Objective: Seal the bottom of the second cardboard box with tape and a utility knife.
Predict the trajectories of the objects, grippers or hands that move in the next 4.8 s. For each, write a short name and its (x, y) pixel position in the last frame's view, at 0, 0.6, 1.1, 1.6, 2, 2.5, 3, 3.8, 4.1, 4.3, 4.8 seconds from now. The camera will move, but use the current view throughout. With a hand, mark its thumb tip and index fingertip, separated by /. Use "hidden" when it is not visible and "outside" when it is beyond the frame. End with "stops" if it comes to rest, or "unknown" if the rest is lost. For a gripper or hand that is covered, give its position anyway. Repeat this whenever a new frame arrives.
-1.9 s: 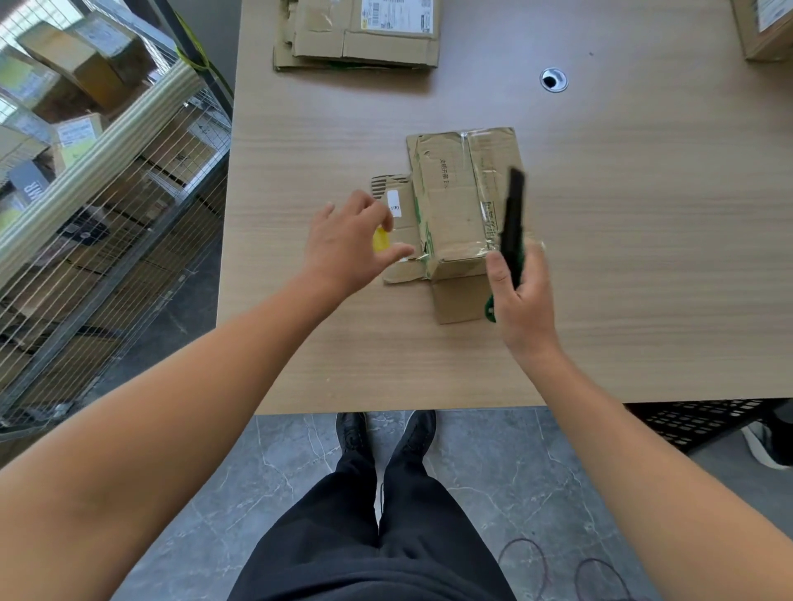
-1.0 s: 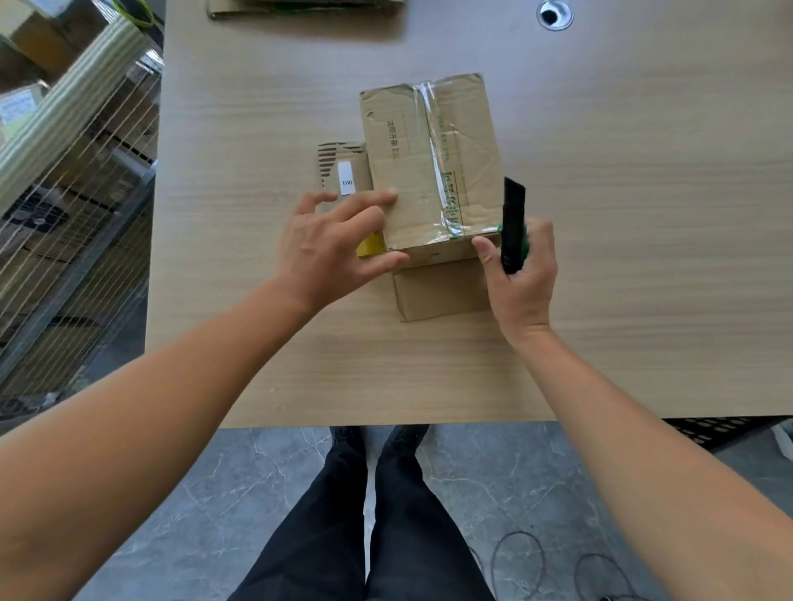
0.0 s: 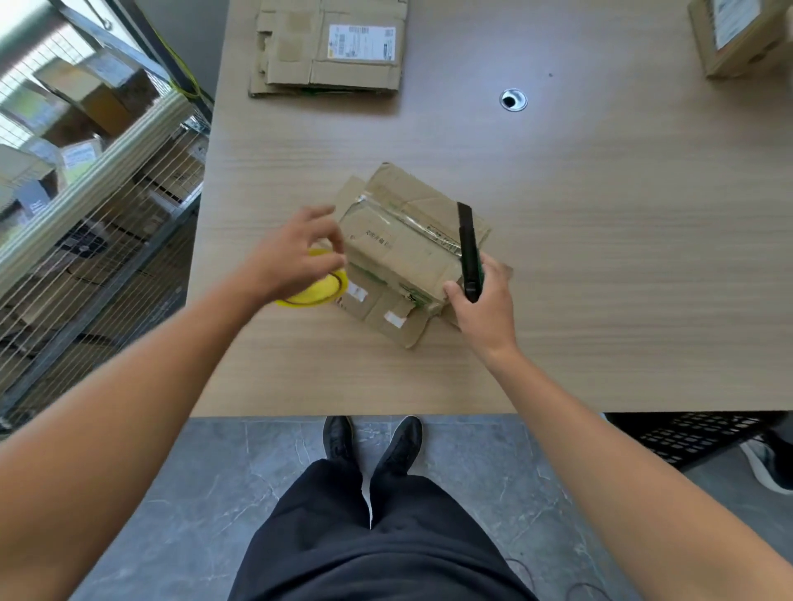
cardboard box with green print: (403, 248) (433, 257) (436, 245) (397, 246) (378, 252) (378, 252) (378, 252) (392, 251) (394, 237) (395, 234) (395, 223)
yellow tape roll: (315, 283) (340, 349) (326, 227) (301, 342) (258, 344) (258, 342) (264, 345) (322, 278) (330, 280) (333, 273) (345, 270)
green and black utility knife: (470, 254) (490, 256) (460, 276) (446, 247) (321, 301) (316, 300) (435, 299) (473, 287) (474, 274) (449, 281) (483, 220)
left hand: (344, 264)/(342, 257) (377, 326)/(370, 328) (368, 240)/(365, 228) (318, 327)/(334, 327) (252, 312)/(284, 315) (262, 351)/(276, 323) (295, 338)/(297, 324) (349, 293)/(338, 284) (354, 284)/(342, 275) (363, 282)/(346, 269) (370, 270)/(360, 271)
right hand: (448, 283)/(469, 264) (456, 281)/(478, 297) (417, 283)/(444, 299) (435, 280)/(445, 272) (276, 326)/(302, 323) (289, 327)/(290, 329) (394, 320)/(400, 324) (444, 301)/(448, 305) (448, 284)/(458, 283) (435, 281)/(445, 255) (448, 237)/(464, 253)

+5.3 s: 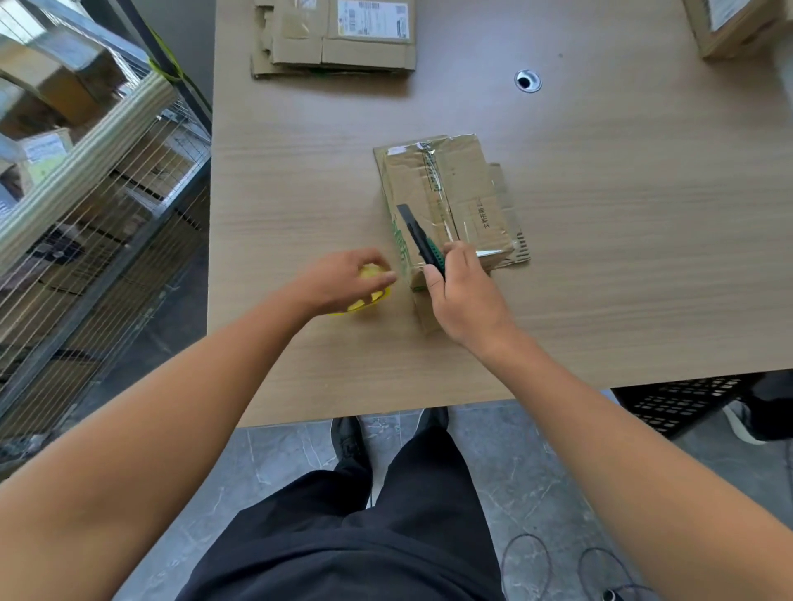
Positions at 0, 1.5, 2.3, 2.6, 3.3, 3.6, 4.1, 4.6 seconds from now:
yellow tape roll: (363, 290) (350, 236) (396, 247) (401, 254) (254, 288) (248, 299) (249, 301) (248, 310)
green and black utility knife: (424, 243) (430, 264) (506, 228) (518, 225) (425, 238) (344, 274) (333, 277) (351, 289)
left hand: (395, 273)/(389, 273) (375, 248)/(361, 238) (419, 263)/(403, 238) (428, 269)/(404, 247) (311, 286)/(306, 286) (296, 313)/(290, 302) (297, 323)/(292, 307) (305, 298)/(303, 267)
right hand: (429, 270)/(442, 267) (431, 283)/(429, 279) (486, 249)/(510, 226) (490, 243)/(500, 241) (426, 275)/(431, 278) (353, 299)/(362, 276) (337, 308)/(354, 267) (348, 282)/(361, 237)

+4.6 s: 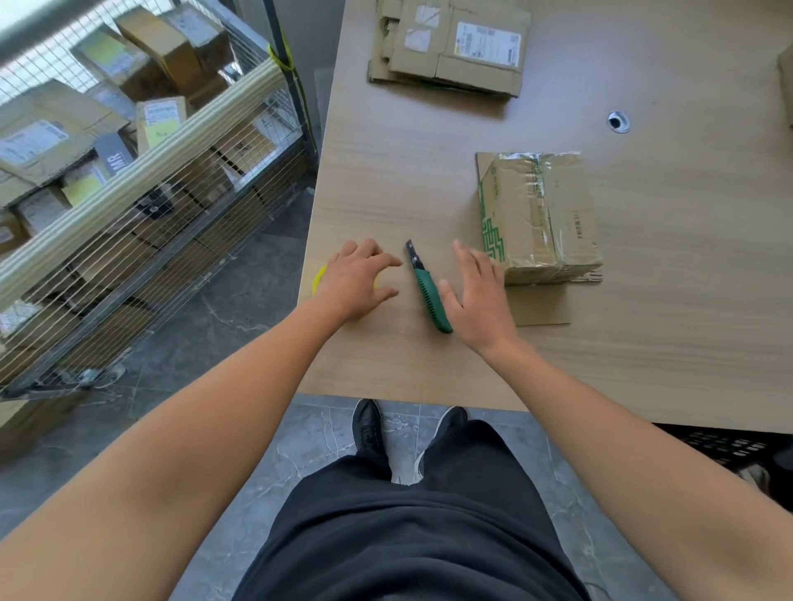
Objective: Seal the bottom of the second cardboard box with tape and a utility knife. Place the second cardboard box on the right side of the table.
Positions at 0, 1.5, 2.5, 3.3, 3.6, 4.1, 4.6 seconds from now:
cardboard box with green print: (541, 221) (627, 149) (582, 239) (569, 222) (624, 215) outside outside
left hand: (397, 288)/(398, 260) (568, 137)/(558, 114) (568, 279)/(516, 226) (540, 249)/(506, 214) (593, 248)/(573, 203) outside/(781, 175) outside
right hand: (444, 280)/(460, 242) (740, 139)/(679, 182) (634, 274)/(611, 276) (600, 268)/(631, 235) (663, 262)/(690, 227) outside outside

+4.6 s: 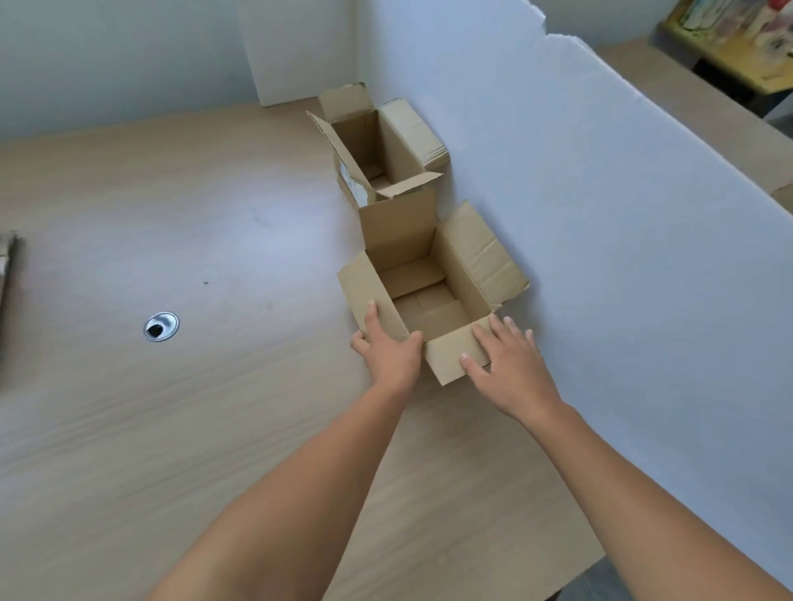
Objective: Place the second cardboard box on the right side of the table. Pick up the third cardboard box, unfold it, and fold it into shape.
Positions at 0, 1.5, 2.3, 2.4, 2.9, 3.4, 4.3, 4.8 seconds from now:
small cardboard box with white label: hidden (10, 342) (132, 520) (140, 524) (148, 534) (156, 546) (172, 578) (138, 566)
left hand: (417, 334)/(376, 301) outside outside outside outside outside outside outside
right hand: (464, 352)/(476, 323) outside outside/(55, 561) outside/(46, 587) outside outside outside outside

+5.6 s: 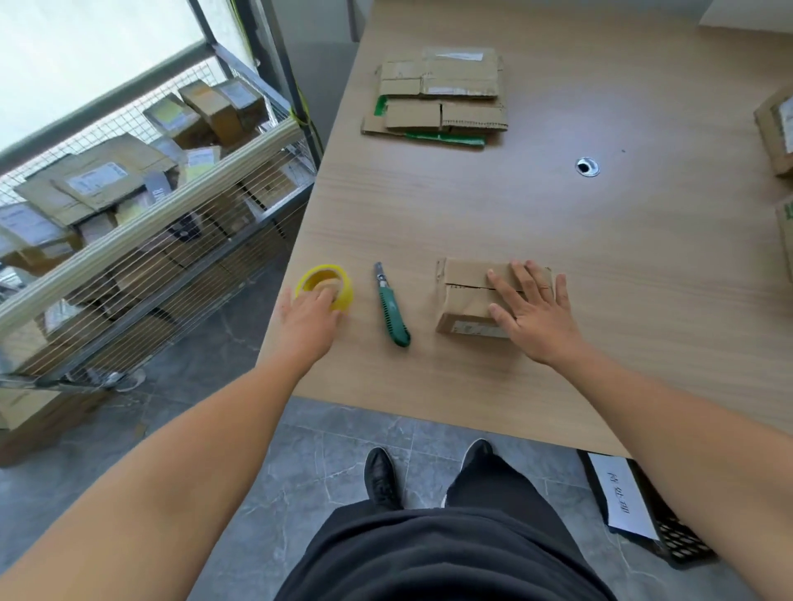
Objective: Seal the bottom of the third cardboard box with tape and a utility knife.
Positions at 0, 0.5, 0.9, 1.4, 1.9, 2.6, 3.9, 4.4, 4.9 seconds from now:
yellow tape roll: (323, 289) (472, 255) (471, 260) (470, 255) (470, 259) (471, 260) (416, 276) (441, 253) (446, 250)
green and black utility knife: (392, 306) (392, 306) (392, 306) (392, 306) (392, 306) (392, 306) (392, 306) (392, 306) (431, 331)
small cardboard box with white label: (489, 297) (500, 299) (498, 297) (493, 295) (511, 295) (507, 297) (489, 295) (511, 272) (511, 272)
left hand: (336, 310)/(332, 305) (484, 283)/(475, 271) (483, 288)/(468, 278) (484, 281)/(466, 273) (491, 284)/(463, 275) (489, 282)/(467, 277) (438, 277)/(448, 246) (460, 252)/(472, 228) (464, 250)/(475, 227)
right hand: (494, 303)/(494, 268) (501, 299)/(514, 263) (507, 271)/(510, 246) (514, 271)/(516, 272) (563, 283)/(571, 290) (556, 291)/(556, 300) (502, 277)/(558, 255) (414, 338)/(427, 314) (441, 355)/(446, 355)

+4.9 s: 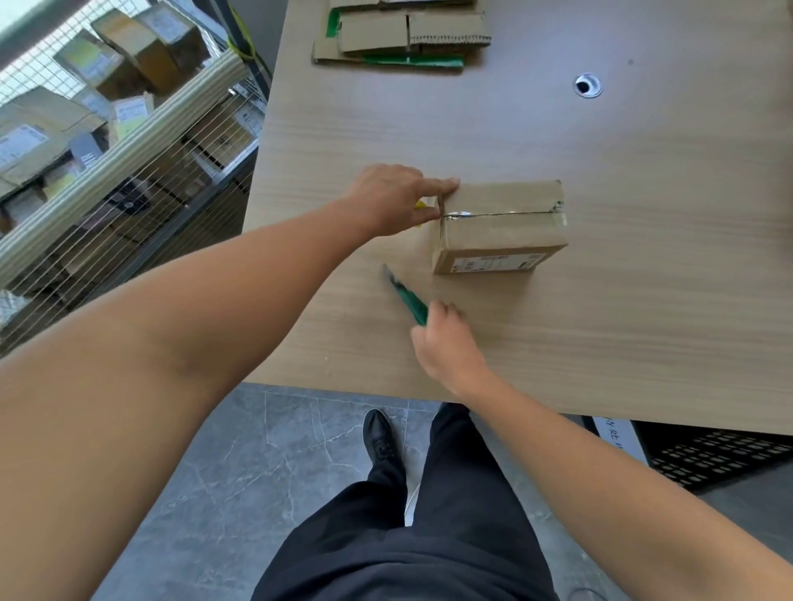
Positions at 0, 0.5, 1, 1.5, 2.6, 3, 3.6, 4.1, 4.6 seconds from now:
yellow tape roll: (421, 204) (426, 224) (431, 227) (437, 226) (372, 263) (378, 260) (338, 236) (386, 208) (413, 214)
green and black utility knife: (410, 301) (490, 192) (481, 185) (517, 181) (456, 222) (455, 234) (469, 265) (474, 241) (474, 262)
small cardboard box with white label: (499, 226) (514, 227) (509, 223) (516, 223) (499, 218) (502, 219) (482, 201) (486, 209) (481, 195)
left hand: (442, 204)/(454, 173) (447, 216)/(430, 198) (448, 213)/(442, 216) (454, 212)/(449, 214) (417, 235)/(408, 241) (413, 229)/(404, 233) (423, 230)/(418, 229) (417, 229)/(394, 204) (446, 241)/(418, 208)
right hand: (424, 327)/(429, 326) (490, 218)/(490, 235) (491, 209)/(494, 225) (502, 198)/(507, 208) (470, 229)/(479, 236) (463, 237)/(473, 244) (455, 260)/(469, 245) (466, 251)/(466, 234) (452, 250)/(476, 254)

